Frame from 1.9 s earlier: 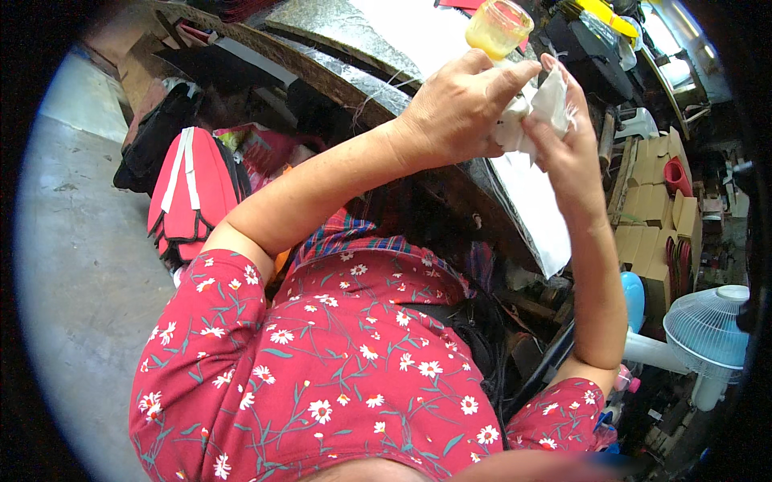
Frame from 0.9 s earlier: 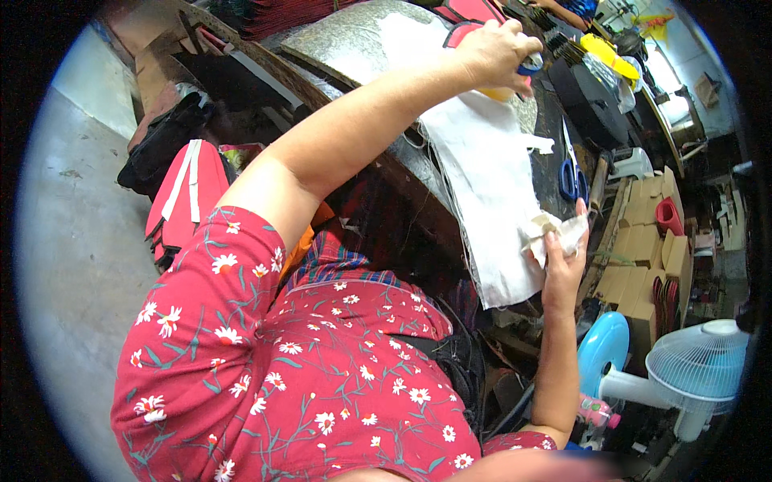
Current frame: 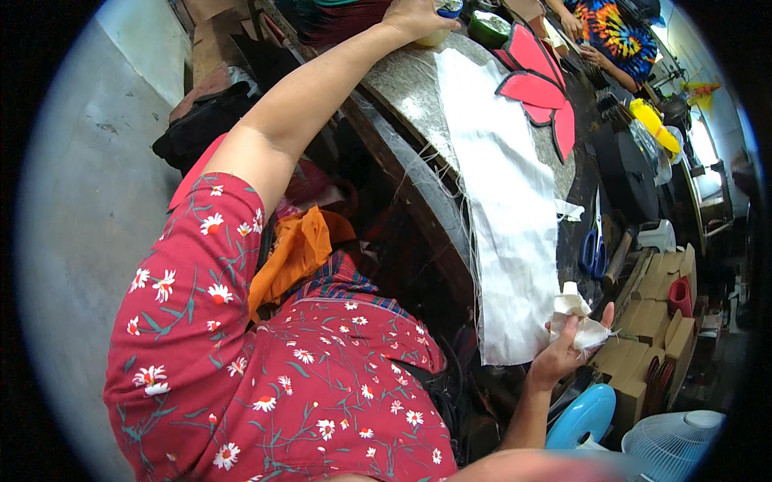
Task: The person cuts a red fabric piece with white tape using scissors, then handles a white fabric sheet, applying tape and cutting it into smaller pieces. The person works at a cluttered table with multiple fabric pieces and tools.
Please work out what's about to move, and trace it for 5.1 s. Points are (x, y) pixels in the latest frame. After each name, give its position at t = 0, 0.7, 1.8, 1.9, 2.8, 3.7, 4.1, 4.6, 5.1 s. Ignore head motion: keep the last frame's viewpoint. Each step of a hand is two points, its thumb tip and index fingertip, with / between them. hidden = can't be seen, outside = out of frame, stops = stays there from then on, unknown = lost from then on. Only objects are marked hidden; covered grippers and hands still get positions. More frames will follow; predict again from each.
small jar of yellow glue: (433, 34) hidden hidden hidden (438, 18) hidden hidden hidden hidden
long white fabric sheet: (504, 199) (506, 234) (615, 261) (649, 268) (599, 236) (586, 202) stops
frayed white fabric scrap: (587, 334) (598, 336) (567, 374) (566, 378) (569, 352) (570, 331) (564, 330) (579, 318) (541, 265)
off-white fabric piece: (568, 302) (581, 302) (558, 340) (559, 341) (553, 323) (569, 288) (565, 277) (571, 267) (577, 255)
left hand: (457, 26)/outside (503, 123)/(506, 94) (688, 235)/(685, 222) (682, 222)/(681, 208) (613, 196)/(636, 171) (561, 283)/(564, 278) (564, 277)/(559, 279) (562, 266)/(569, 271) (569, 251)/(579, 243)
right hand: (572, 321)/(604, 307) (584, 316)/(616, 307) (553, 351)/(585, 345) (554, 354)/(592, 356) (555, 338)/(592, 322) (565, 322)/(594, 310) (588, 333)/(590, 305) (603, 306)/(620, 293) (586, 258)/(612, 249)

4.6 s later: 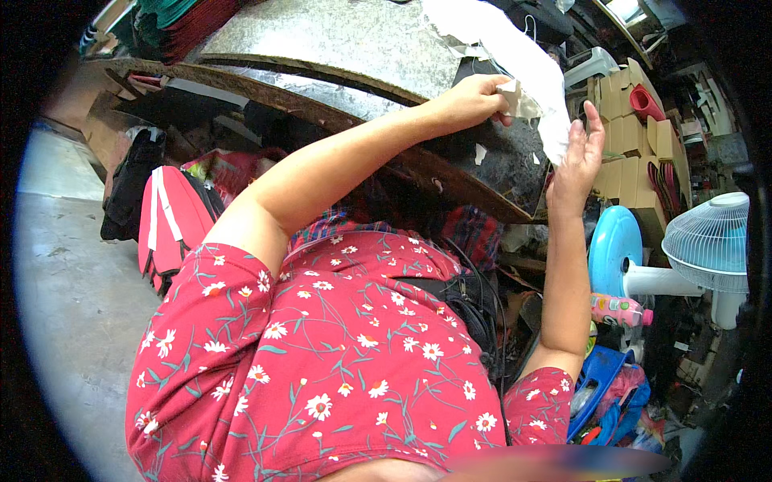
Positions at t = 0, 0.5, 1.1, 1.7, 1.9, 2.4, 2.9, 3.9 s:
frayed white fabric scrap: (555, 139) (482, 111) stops
off-white fabric piece: (519, 101) (518, 86) (479, 67) stops
left hand: (509, 103)/(520, 106) (505, 82)/(511, 71) (470, 57)/(480, 49) (471, 42)/(478, 32) (476, 60)/(481, 37) stops
right hand: (573, 122)/(583, 105) (529, 86)/(550, 68) (503, 55)/(511, 37) (497, 66)/(513, 34) (497, 66)/(513, 36) (497, 60)/(506, 40) (498, 62)/(511, 41) (498, 62)/(516, 36)

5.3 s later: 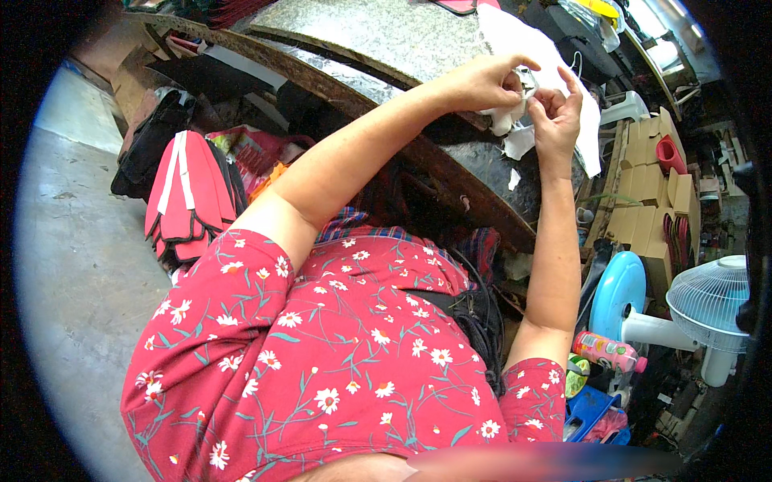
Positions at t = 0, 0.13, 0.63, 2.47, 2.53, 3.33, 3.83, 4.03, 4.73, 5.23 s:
frayed white fabric scrap: (519, 142) (519, 142) (519, 142) (519, 142) (519, 142) (529, 137) (524, 122) (517, 122) (517, 133) (522, 125)
off-white fabric piece: (511, 108) (513, 107) (507, 110) (501, 76) (502, 77) (448, 58) stops
left hand: (516, 99)/(537, 70) (516, 98)/(536, 74) (515, 97)/(531, 75) (495, 78)/(502, 63) (494, 77)/(498, 61) (530, 129)/(538, 101) (521, 108)/(524, 76) (520, 109)/(523, 78) (519, 114)/(530, 81) (513, 107)/(520, 79)
right hand: (531, 98)/(558, 69) (536, 97)/(563, 73) (534, 97)/(559, 73) (547, 87)/(553, 68) (552, 85)/(556, 68) (552, 119)/(574, 93) (552, 116)/(584, 103) (523, 119)/(550, 95) (528, 118)/(554, 91) (541, 114)/(565, 95)

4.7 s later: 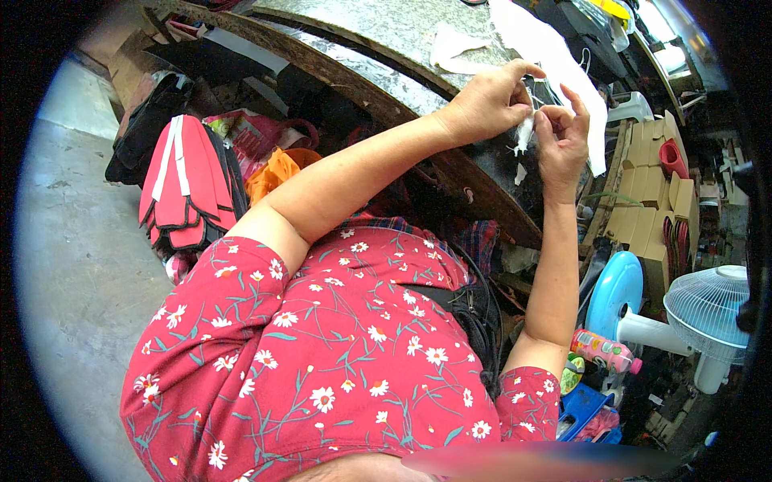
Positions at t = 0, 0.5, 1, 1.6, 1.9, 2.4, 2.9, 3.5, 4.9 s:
long white fabric sheet: (555, 60) (555, 60) (555, 60) (555, 60) (555, 60) (555, 60) (555, 60) (555, 60) (537, 29)
frayed white fabric scrap: (526, 128) (531, 119) (527, 128) (532, 101) (539, 109) (526, 126) (535, 122) (528, 87) (530, 113)
left hand: (527, 108)/(540, 75) (521, 101)/(530, 73) (542, 106)/(530, 87) (531, 85)/(522, 88) (538, 104)/(530, 101) (539, 108)/(528, 106) (538, 108)/(530, 103) (523, 80)/(522, 73) (508, 134)/(503, 126)
right hand: (536, 112)/(564, 87) (550, 109)/(574, 92) (545, 108)/(566, 87) (565, 110)/(581, 97) (558, 115)/(591, 104) (544, 109)/(571, 90) (559, 105)/(579, 97) (566, 111)/(584, 92) (529, 44)/(537, 11)

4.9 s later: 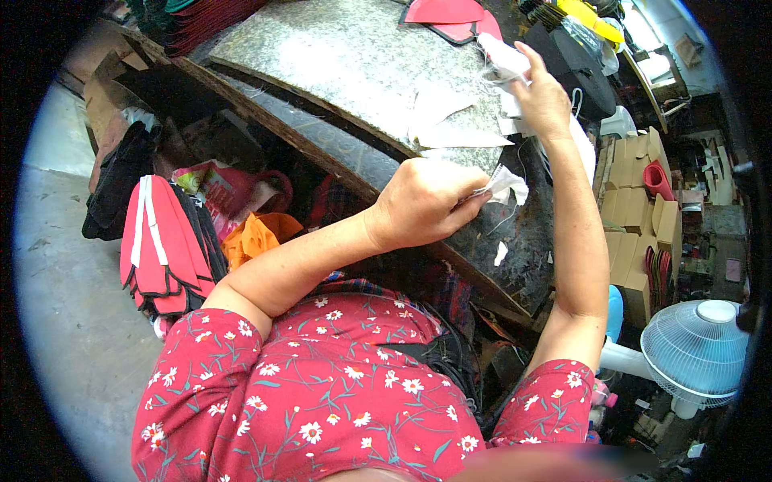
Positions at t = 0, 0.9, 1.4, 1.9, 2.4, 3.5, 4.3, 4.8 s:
long white fabric sheet: (521, 75) (520, 97) stops
frayed white fabric scrap: (505, 186) (514, 200) (489, 200) stops
narrow off-white fabric strip: (511, 125) (511, 125) (513, 137) (556, 115) (525, 161) (484, 145) (493, 144) (480, 147)
left hand: (481, 198)/(477, 190) (487, 212)/(496, 194) (494, 183)/(494, 152) (478, 159)/(480, 140) (512, 156)/(516, 150) (459, 139)/(472, 120) (442, 161)/(457, 150) (437, 162)/(453, 148)
right hand: (511, 79)/(522, 42) (528, 145)/(511, 92) (517, 136)/(534, 84) (573, 118)/(592, 84) (558, 157)/(555, 99) (514, 150)/(521, 100) (524, 152)/(530, 139) (520, 154)/(518, 129)

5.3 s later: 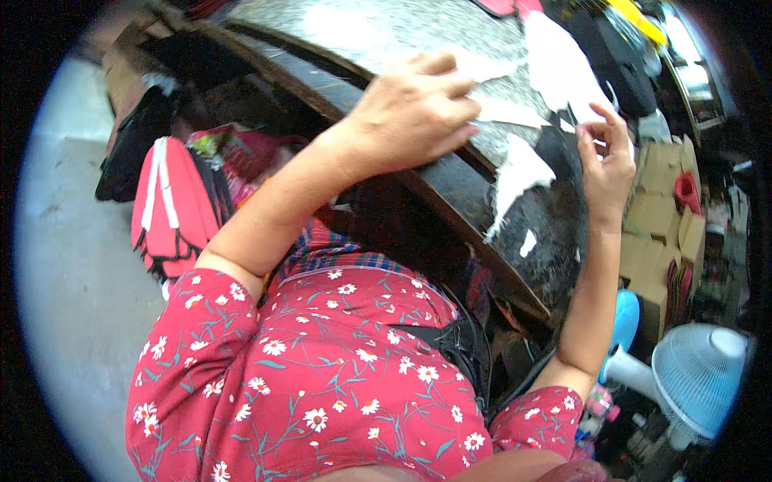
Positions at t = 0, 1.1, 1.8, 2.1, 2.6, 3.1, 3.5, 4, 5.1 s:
off-white fabric piece: (485, 67) (485, 67) (503, 61) (490, 42) (462, 58) (523, 126) (551, 178) (567, 217) (557, 243)
blue-handled scissors: hidden (566, 200) (594, 217) (552, 204) (568, 221) (555, 254) (549, 280) (545, 314) (537, 314)
left hand: (470, 127)/(474, 109) (489, 87)/(492, 67) (490, 74)/(478, 60) (477, 47)/(475, 38) (449, 39)/(453, 8) (520, 147)/(528, 102) (552, 205)/(557, 133) (563, 241)/(574, 171) (551, 277)/(572, 207)
right hand: (585, 132)/(592, 107) (572, 238)/(586, 221) (588, 246)/(592, 228) (549, 227)/(569, 220) (551, 245)/(561, 237) (541, 287)/(537, 265) (526, 308)/(531, 297) (527, 338)/(527, 330) (515, 325)/(522, 326)

